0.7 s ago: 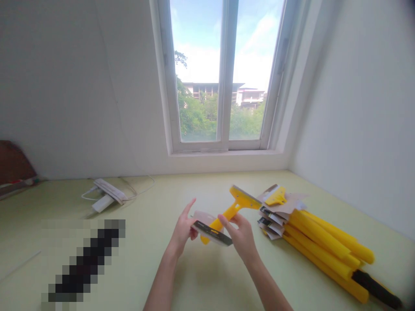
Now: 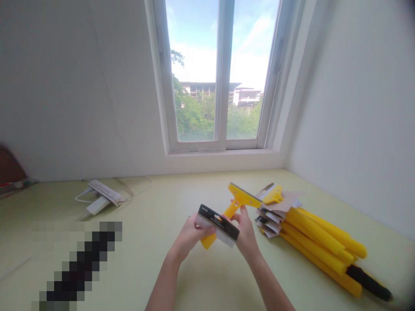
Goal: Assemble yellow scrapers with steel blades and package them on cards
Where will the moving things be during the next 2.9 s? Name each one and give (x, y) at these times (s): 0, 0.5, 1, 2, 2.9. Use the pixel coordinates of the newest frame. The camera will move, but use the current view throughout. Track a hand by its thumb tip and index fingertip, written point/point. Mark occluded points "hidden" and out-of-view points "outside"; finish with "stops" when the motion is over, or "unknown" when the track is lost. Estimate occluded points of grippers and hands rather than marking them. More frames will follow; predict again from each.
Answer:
yellow scraper with steel blade: (231, 211) (208, 237) (202, 227) (201, 225) (180, 241)
black and white packaging card: (217, 225) (213, 217) (199, 205) (192, 202) (175, 209)
left hand: (214, 229)/(215, 219) (211, 219)/(211, 214) (198, 210)/(190, 201) (175, 207)/(184, 209) (175, 210)/(168, 213)
right hand: (226, 214)/(228, 202) (221, 217)/(214, 210) (203, 234)/(203, 217) (210, 241)/(202, 222) (265, 236)/(267, 213)

